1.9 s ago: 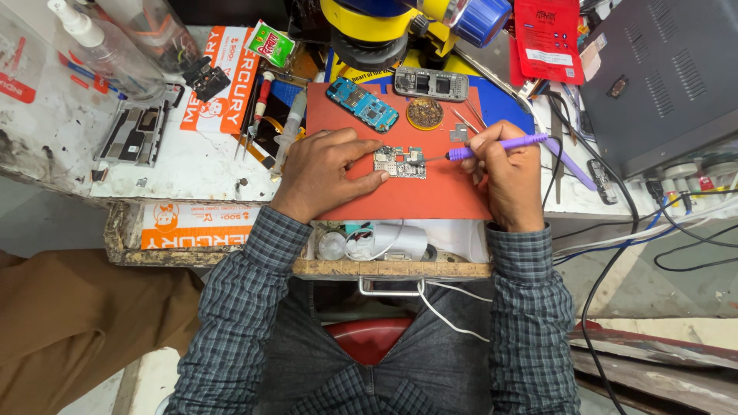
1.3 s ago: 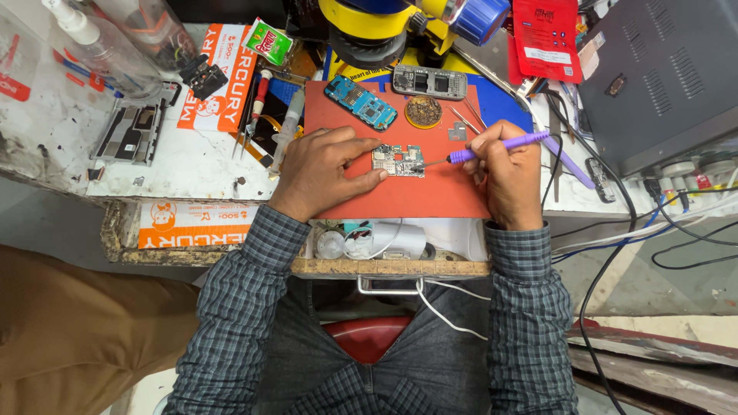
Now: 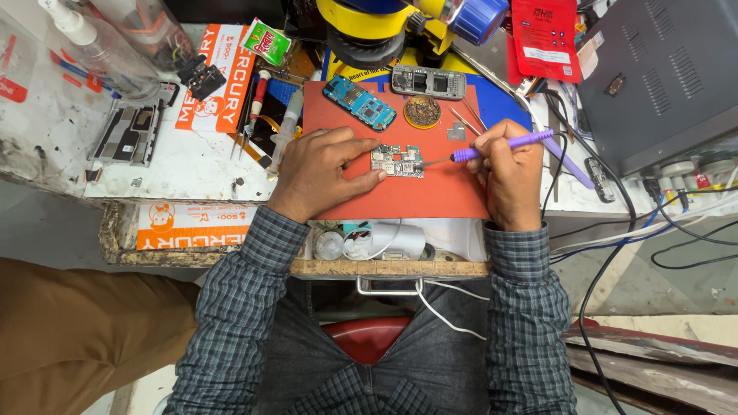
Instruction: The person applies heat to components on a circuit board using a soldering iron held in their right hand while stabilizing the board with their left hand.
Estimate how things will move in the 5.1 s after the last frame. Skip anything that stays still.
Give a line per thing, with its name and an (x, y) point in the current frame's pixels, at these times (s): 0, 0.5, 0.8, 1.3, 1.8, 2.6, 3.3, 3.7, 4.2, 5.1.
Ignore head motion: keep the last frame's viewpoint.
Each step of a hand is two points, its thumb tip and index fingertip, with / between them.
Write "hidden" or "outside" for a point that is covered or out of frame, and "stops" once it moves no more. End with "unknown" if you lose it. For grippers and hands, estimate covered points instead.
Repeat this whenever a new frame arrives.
purple soldering iron: (485, 149) (484, 148) (520, 155) (544, 159) (531, 130) (487, 116) (486, 116) (494, 114) (490, 129) (487, 130)
left hand: (382, 176)/(373, 145) (383, 176)/(373, 145) (401, 179)/(395, 147) (422, 177)/(416, 142) (404, 155)/(398, 120) (373, 144)/(362, 110) (377, 142)/(367, 111) (388, 144)/(377, 111) (389, 155)/(379, 123) (388, 155)/(379, 124)
right hand: (490, 139)/(481, 149) (489, 139)/(482, 147) (518, 146)/(512, 159) (546, 153)/(536, 156) (531, 125)/(522, 126) (489, 106)/(479, 112) (489, 106)/(479, 113) (500, 106)/(489, 113) (494, 120)/(486, 127) (489, 121)/(481, 129)

